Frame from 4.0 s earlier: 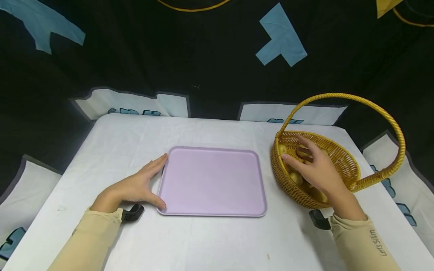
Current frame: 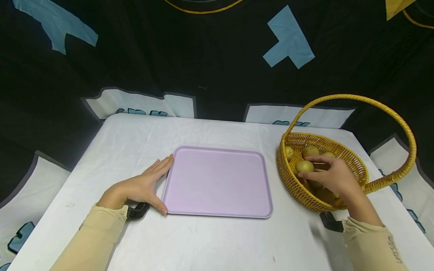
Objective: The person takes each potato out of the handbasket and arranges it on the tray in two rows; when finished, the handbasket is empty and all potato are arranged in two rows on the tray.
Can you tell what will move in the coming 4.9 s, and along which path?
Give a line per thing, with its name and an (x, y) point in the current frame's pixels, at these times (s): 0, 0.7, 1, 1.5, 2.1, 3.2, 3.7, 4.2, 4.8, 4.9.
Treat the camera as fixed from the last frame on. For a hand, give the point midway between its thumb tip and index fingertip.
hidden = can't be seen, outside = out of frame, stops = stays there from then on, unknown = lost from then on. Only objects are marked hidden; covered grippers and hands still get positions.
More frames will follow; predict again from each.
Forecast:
round greenish-yellow potato: (304, 168) (289, 155) (269, 157) (243, 158) (213, 162) (188, 161) stops
right hand: (296, 166) (282, 154) (262, 155) (235, 158) (206, 162) (181, 161) (178, 161) (189, 161) (221, 169) (225, 171)

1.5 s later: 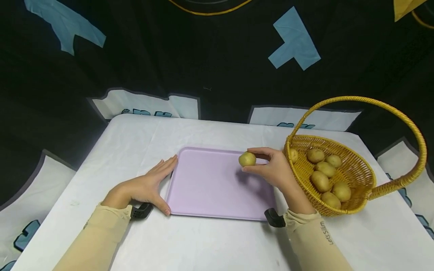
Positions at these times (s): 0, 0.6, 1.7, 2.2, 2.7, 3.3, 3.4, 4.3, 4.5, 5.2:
round greenish-yellow potato: (248, 160) (217, 163) (192, 162) stops
right hand: (239, 159) (209, 163) (185, 162) (182, 162) (193, 161) (225, 170) (229, 173) (288, 156) (292, 151) (290, 147)

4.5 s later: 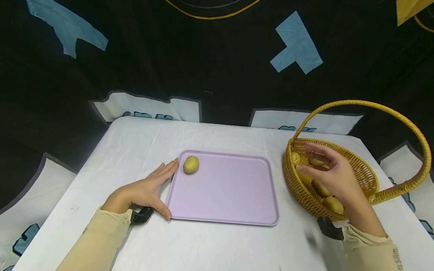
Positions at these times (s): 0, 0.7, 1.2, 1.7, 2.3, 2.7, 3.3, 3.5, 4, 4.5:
right hand: (294, 155) (292, 150) (290, 152) (286, 157) stops

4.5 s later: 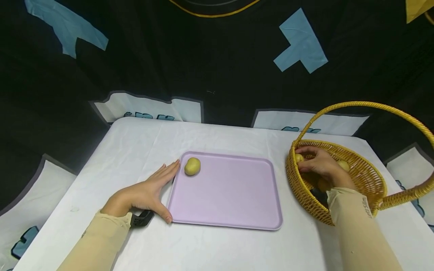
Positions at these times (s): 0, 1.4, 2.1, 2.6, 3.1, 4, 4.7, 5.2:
small round yellow potato: (299, 159) (315, 150) (255, 154) (226, 161) (212, 166) (211, 168) (208, 168) (208, 169)
right hand: (289, 160) (302, 147) (246, 154) (216, 163) (203, 167) (203, 168) (203, 169) (224, 161)

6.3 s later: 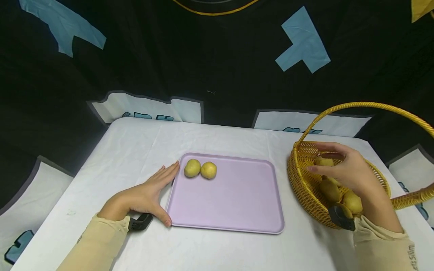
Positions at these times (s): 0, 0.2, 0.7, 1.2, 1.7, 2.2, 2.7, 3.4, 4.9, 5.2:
large oval potato: (330, 190) (330, 190) (330, 190) (324, 190) (324, 189) (316, 188) (314, 187) (321, 170) (239, 173) (231, 175)
right hand: (304, 155) (307, 160) (313, 179) (312, 184) (313, 189) (306, 189) (305, 189) (307, 169) (230, 173) (223, 174)

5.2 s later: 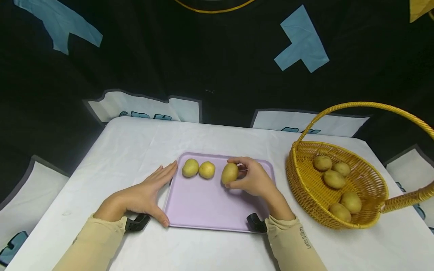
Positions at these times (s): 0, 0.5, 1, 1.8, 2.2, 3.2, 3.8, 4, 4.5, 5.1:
brownish potato: (322, 163) (322, 163) (322, 163) (322, 163) (322, 163) (322, 163) (322, 163) (322, 163) (319, 162) (313, 165)
right hand: (222, 174) (219, 170) (219, 169) (225, 170) (229, 167) (276, 147) (302, 147) (305, 149) (309, 157) (300, 162)

